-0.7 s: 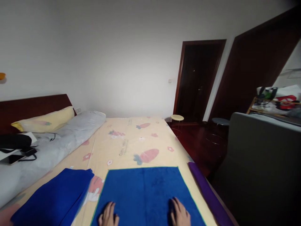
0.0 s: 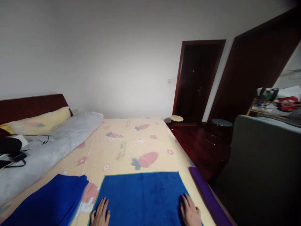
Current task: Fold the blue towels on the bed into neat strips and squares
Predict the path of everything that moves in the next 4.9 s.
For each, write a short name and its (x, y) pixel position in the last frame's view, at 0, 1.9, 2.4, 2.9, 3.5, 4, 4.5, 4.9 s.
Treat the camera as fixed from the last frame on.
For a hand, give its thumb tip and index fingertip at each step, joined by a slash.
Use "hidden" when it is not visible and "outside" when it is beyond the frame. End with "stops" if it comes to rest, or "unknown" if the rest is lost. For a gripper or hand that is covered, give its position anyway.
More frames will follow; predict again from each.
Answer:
blue towel with green trim: (145, 202) (145, 198) (145, 198) (154, 196) (140, 195) (139, 195) (141, 187) (140, 192)
left hand: (107, 211)/(109, 200) (143, 176)/(144, 172) (145, 171)/(143, 171) (124, 147)/(123, 151) (92, 168)/(92, 162) (90, 173)/(91, 166) (95, 168)/(93, 164) (92, 168)/(90, 165)

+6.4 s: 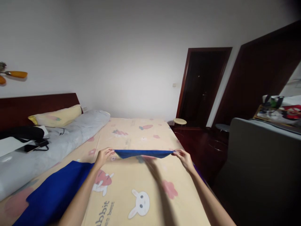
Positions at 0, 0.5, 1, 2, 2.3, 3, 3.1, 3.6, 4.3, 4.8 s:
blue towel with green trim: (143, 154) (144, 193) (144, 197) (144, 204) (145, 203) (145, 203) (144, 203) (144, 204) (145, 203) (145, 201)
left hand: (115, 152)/(114, 151) (105, 221)/(109, 223) unknown
right hand: (173, 153)/(174, 152) (181, 219)/(183, 223) unknown

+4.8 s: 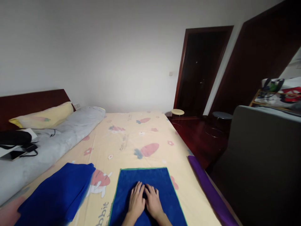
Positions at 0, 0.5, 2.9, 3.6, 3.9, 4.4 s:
left hand: (137, 201)/(141, 187) (116, 202)/(121, 191) unknown
right hand: (152, 200)/(145, 188) (176, 198)/(171, 188) unknown

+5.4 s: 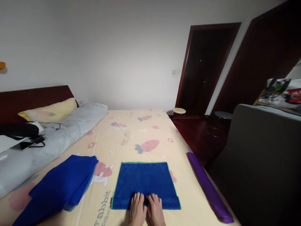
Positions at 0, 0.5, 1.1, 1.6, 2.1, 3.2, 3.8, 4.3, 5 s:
left hand: (140, 206)/(142, 196) (111, 213)/(117, 203) (109, 209)/(115, 207) (110, 204)/(113, 203) (117, 201)/(121, 197) (127, 210)/(134, 204) (118, 206)/(121, 199) (111, 202)/(116, 198) (139, 195)/(143, 186)
right hand: (150, 204)/(146, 198) (177, 211)/(173, 202) (180, 206)/(174, 201) (178, 202)/(176, 202) (173, 202)/(169, 196) (162, 209)/(159, 201) (175, 210)/(171, 201) (176, 199)/(173, 196) (146, 195)/(142, 189)

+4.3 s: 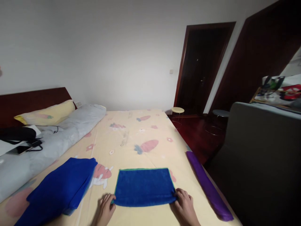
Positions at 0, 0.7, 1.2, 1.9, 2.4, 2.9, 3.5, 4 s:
blue towel with green trim: (144, 187) (144, 181) (144, 181) (144, 194) (142, 191) (143, 190) (142, 180) (141, 179)
left hand: (111, 203)/(116, 199) (139, 195)/(143, 186) (115, 196)/(121, 186) (111, 200)/(115, 199) (134, 202)/(138, 192) (112, 204)/(118, 194) (116, 184)/(119, 178) (125, 188)/(129, 178)
right hand: (176, 199)/(173, 195) (146, 196)/(142, 190) (174, 193)/(169, 185) (174, 194)/(172, 192) (152, 199)/(147, 192) (173, 194)/(169, 187) (168, 176)/(164, 171) (156, 184)/(153, 177)

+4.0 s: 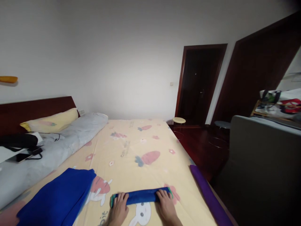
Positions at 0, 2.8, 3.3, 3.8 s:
blue towel with green trim: (142, 196) hidden hidden (199, 200)
left hand: (124, 206)/(128, 195) (82, 205)/(83, 197) (64, 205)/(65, 208) (101, 179)/(103, 178)

